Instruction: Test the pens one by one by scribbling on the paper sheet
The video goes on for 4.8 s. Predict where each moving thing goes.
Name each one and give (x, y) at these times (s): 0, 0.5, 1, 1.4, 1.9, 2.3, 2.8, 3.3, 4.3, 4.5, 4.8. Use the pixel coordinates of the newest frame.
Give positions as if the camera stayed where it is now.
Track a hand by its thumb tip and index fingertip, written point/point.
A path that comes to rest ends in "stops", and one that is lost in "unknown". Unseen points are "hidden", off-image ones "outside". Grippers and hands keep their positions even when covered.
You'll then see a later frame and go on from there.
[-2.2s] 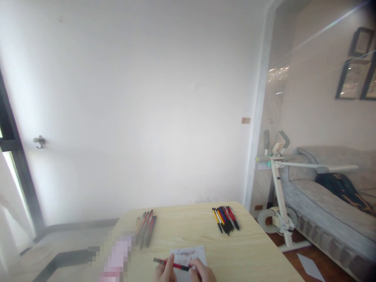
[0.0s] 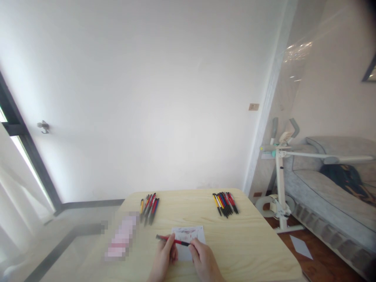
right hand: (191, 245)/(189, 254) (191, 248)/(188, 246) (190, 249)/(186, 247) (190, 248)/(187, 251) (191, 247)/(189, 254) (190, 251)/(188, 249) (191, 249)/(186, 248) (190, 248)/(188, 252) (190, 250)/(186, 250) (190, 250)/(187, 251) (190, 250)/(188, 254)

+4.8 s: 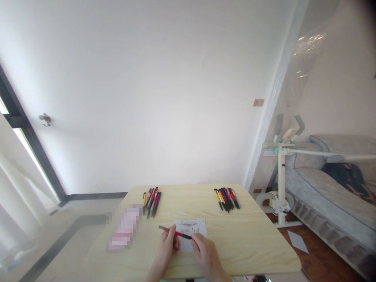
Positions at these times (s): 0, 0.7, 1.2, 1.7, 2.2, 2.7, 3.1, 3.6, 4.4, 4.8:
left hand: (176, 225)/(177, 245) (176, 226)/(177, 244) (175, 225)/(178, 245) (175, 225)/(178, 246) (177, 226)/(178, 246) (179, 227)/(178, 242) (179, 226)/(179, 243) (175, 225)/(177, 235) (172, 224)/(166, 216) (175, 224)/(165, 215)
right hand: (192, 242)/(190, 246) (192, 241)/(190, 248) (192, 242)/(188, 239) (193, 241)/(188, 235) (192, 241)/(188, 241) (192, 242)/(188, 245) (192, 240)/(190, 245) stops

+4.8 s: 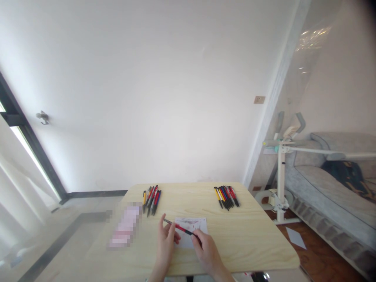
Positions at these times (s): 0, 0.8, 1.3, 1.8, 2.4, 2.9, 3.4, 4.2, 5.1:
red pen with black grip: (182, 228) (185, 231) (185, 229) (184, 230) (182, 232) (181, 233) (186, 226) (217, 227) (214, 220)
left hand: (176, 223)/(165, 214) (177, 224)/(170, 215) (177, 224)/(171, 215) (176, 224)/(171, 216) (178, 225)/(166, 214) (177, 226)/(166, 215) (174, 226)/(171, 217) (187, 244)/(192, 240) (187, 243)/(195, 236)
right hand: (193, 237)/(191, 241) (193, 238)/(193, 245) (193, 236)/(193, 244) (193, 236)/(192, 243) (191, 240)/(189, 246) (191, 241)/(186, 243) (194, 240)/(190, 242) (203, 226)/(210, 228) (203, 217)/(207, 223)

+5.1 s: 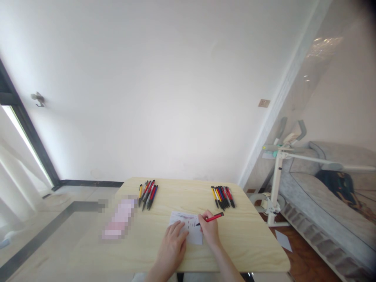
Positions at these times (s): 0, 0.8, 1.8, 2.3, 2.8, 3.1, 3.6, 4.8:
red pen with black grip: (210, 219) (208, 217) (212, 218) (199, 230) stops
left hand: (182, 241)/(190, 234) (190, 249)/(197, 242) (190, 250)/(197, 243) (193, 252)/(195, 246) (190, 248)/(195, 251) stops
right hand: (199, 215)/(203, 222) (199, 214)/(201, 219) (202, 209)/(203, 213) (199, 215)/(193, 213) (196, 221)/(195, 225) (196, 222)/(195, 226) stops

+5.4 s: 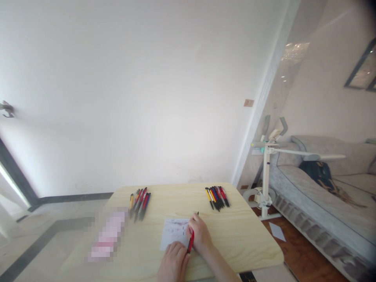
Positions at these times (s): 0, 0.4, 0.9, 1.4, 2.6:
left hand: (187, 255)/(189, 259) (187, 255)/(189, 259) (188, 255)/(190, 258) (187, 256)/(189, 260) (182, 248)/(184, 250)
right hand: (193, 230)/(191, 234) (193, 229)/(190, 234) (193, 229)/(190, 233) (193, 229)/(191, 233) (193, 231)/(189, 221)

